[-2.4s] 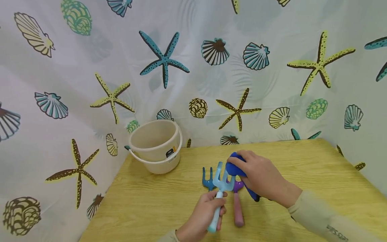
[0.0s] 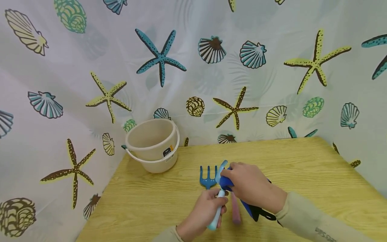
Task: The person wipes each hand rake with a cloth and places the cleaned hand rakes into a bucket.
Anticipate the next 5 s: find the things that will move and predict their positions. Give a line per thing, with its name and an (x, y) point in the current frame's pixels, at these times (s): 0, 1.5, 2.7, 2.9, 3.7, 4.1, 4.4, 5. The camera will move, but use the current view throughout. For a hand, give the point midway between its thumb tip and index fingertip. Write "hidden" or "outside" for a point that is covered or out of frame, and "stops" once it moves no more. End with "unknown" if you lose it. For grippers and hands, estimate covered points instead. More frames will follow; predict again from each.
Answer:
blue cloth: (234, 188) (231, 171) (231, 184) (232, 184) (227, 177) (230, 183) (230, 179) (232, 183)
right hand: (225, 179) (227, 172) (223, 175) (224, 178) (225, 169) (223, 172) (225, 169) (226, 175)

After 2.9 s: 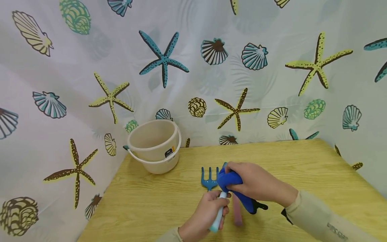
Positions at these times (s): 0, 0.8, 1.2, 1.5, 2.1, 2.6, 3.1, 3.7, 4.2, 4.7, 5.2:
blue cloth: (234, 184) (230, 178) (232, 184) (232, 180) (234, 184) (236, 187) (235, 172) (231, 184) (228, 172) (228, 187) (230, 182)
right hand: (227, 179) (227, 170) (225, 172) (227, 170) (228, 176) (228, 178) (233, 168) (224, 174) (226, 167) (220, 177) (226, 175)

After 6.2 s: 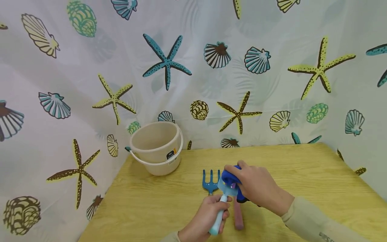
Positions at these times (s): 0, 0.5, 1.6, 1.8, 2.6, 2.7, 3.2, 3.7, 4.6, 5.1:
blue cloth: (232, 178) (238, 174) (249, 193) (246, 188) (235, 182) (234, 181) (232, 184) (229, 184) (231, 177) (232, 181)
right hand: (229, 172) (234, 168) (235, 174) (235, 169) (233, 172) (232, 171) (227, 178) (223, 179) (228, 176) (228, 178)

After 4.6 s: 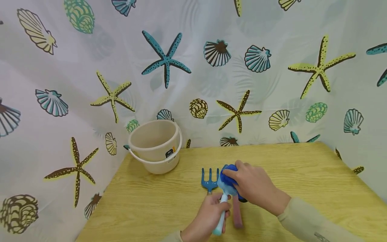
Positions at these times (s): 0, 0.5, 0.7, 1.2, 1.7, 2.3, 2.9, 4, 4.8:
light blue hand rake: (224, 198) (227, 198) (224, 196) (225, 195) (220, 192) (219, 192) (223, 196) (215, 189) (221, 194)
blue cloth: (230, 176) (231, 180) (236, 194) (231, 169) (234, 189) (232, 166) (230, 169) (238, 175) (235, 177)
left hand: (232, 198) (234, 198) (232, 196) (232, 195) (228, 191) (227, 192) (231, 197) (219, 186) (225, 191)
right hand: (227, 175) (227, 177) (223, 183) (229, 169) (225, 183) (229, 168) (228, 167) (229, 160) (231, 162)

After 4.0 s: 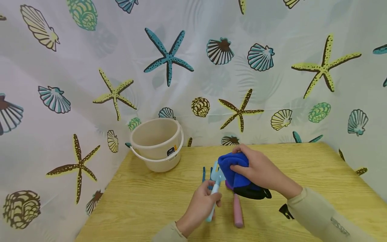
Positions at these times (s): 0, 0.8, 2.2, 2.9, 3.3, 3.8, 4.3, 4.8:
light blue hand rake: (216, 188) (222, 193) (227, 198) (221, 192) (225, 190) (226, 191) (223, 193) (229, 195)
blue cloth: (239, 175) (236, 177) (238, 178) (234, 176) (235, 167) (233, 166) (226, 173) (249, 175)
left hand: (220, 185) (227, 190) (231, 195) (226, 189) (227, 191) (230, 197) (228, 197) (231, 203)
right hand: (231, 159) (233, 161) (232, 175) (229, 178) (231, 168) (230, 165) (223, 172) (233, 160)

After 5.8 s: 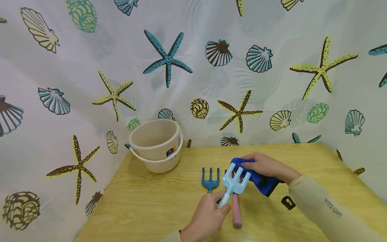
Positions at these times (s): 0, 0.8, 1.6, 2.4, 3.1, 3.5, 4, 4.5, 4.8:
light blue hand rake: (228, 194) (225, 192) (219, 192) (219, 194) (217, 194) (221, 192) (219, 193) (221, 195) (224, 193)
blue cloth: (254, 175) (252, 176) (231, 176) (231, 181) (229, 180) (238, 167) (227, 173) (221, 176) (226, 167)
right hand: (237, 161) (240, 159) (229, 175) (229, 182) (226, 181) (233, 165) (224, 172) (219, 176) (224, 166)

